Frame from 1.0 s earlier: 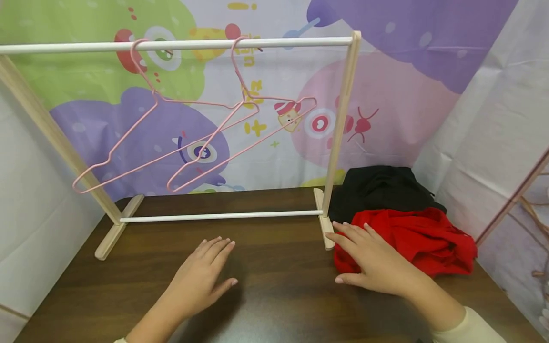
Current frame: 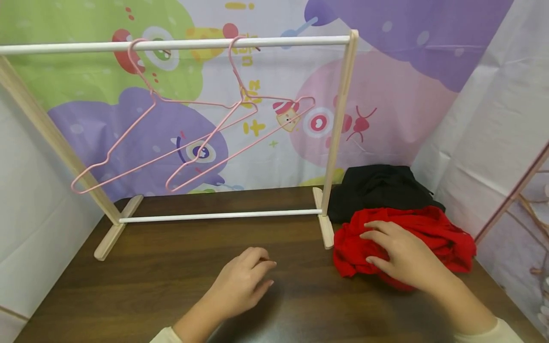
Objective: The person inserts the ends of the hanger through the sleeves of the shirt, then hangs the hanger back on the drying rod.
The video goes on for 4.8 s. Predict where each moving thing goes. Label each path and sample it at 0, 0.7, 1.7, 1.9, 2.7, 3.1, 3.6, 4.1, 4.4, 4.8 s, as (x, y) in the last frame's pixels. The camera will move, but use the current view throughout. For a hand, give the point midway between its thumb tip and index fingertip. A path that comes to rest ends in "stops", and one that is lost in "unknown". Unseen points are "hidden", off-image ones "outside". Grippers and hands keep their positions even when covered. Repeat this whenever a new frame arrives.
red shirt: (407, 236) (407, 236) (407, 236) (407, 236) (406, 248) (401, 249) (395, 255) (389, 263) (382, 268) (368, 274)
left hand: (271, 267) (304, 263) (344, 257) (349, 255) (364, 256) (360, 258) (357, 263) (350, 272) (341, 275) (329, 278)
right hand: (357, 245) (388, 240) (425, 241) (426, 239) (427, 240) (423, 249) (423, 256) (418, 263) (413, 269) (403, 273)

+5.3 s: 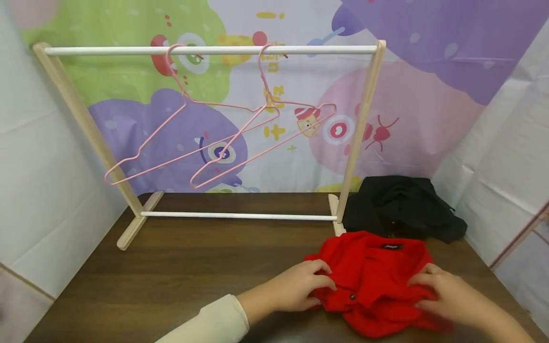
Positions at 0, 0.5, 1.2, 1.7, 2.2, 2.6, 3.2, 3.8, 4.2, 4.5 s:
red shirt: (373, 281) (354, 284) (318, 281) (295, 276) (278, 272) (271, 259) (271, 255) stops
left hand: (322, 289) (302, 291) (270, 286) (246, 287) (230, 285) (224, 269) (224, 264) (232, 244) (244, 233) (251, 226)
right hand: (401, 292) (381, 296) (344, 293) (322, 283) (304, 275) (296, 261) (294, 256) (305, 234) (318, 225) (317, 219)

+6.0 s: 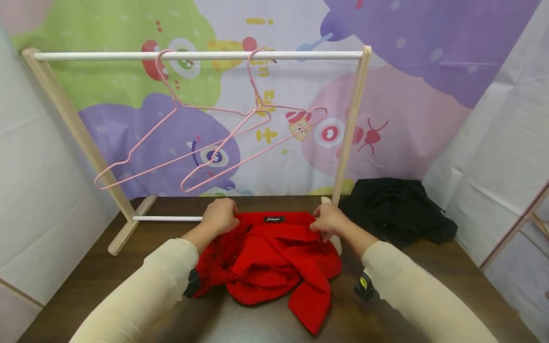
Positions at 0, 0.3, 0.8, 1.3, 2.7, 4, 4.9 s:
red shirt: (269, 259) (268, 257) (270, 245) (272, 243) (272, 250) stops
left hand: (235, 215) (229, 210) (224, 189) (220, 191) (223, 204) (206, 207) (165, 189)
right hand: (309, 220) (313, 217) (325, 197) (326, 188) (311, 204) (312, 208) (312, 212)

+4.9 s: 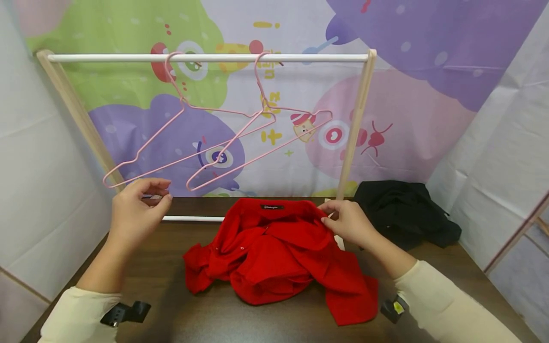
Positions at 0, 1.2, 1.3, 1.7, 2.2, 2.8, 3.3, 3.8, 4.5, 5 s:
pink wire hanger: (189, 135) (189, 135) (189, 135) (189, 135) (188, 136) (188, 135) (180, 129) (169, 129) (152, 147) (142, 175)
left hand: (172, 189) (148, 147) (149, 145) (156, 144) (153, 147) (153, 146) (141, 142) (130, 141) (114, 162) (102, 192)

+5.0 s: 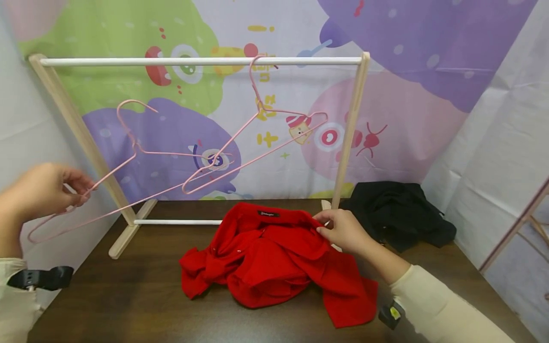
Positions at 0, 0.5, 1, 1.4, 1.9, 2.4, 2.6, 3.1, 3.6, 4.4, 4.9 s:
pink wire hanger: (137, 179) (139, 206) (144, 226) (156, 234) (170, 232) (186, 231) (195, 229) (232, 221) (259, 219) (278, 218) (277, 216)
left hand: (96, 196) (97, 222) (98, 239) (110, 246) (126, 244) (139, 241) (148, 238) (177, 227) (205, 221) (230, 218) (230, 216)
right hand: (311, 223) (312, 223) (312, 224) (312, 223) (313, 223) (314, 219) (315, 216) (311, 211) (306, 207) (296, 205) (297, 207)

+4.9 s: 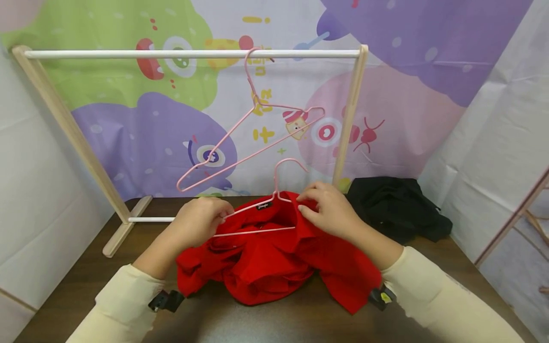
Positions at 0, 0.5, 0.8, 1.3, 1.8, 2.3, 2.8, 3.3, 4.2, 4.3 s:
pink wire hanger: (274, 213) (278, 215) (280, 216) (283, 217) (283, 218) (286, 220) (290, 223) (293, 223) (304, 216) (304, 215)
left hand: (227, 214) (228, 214) (231, 213) (233, 213) (232, 213) (233, 222) (221, 227) (225, 222) (217, 215) (215, 216)
right hand: (295, 203) (294, 202) (293, 204) (293, 203) (293, 203) (294, 205) (297, 208) (298, 208) (307, 201) (308, 201)

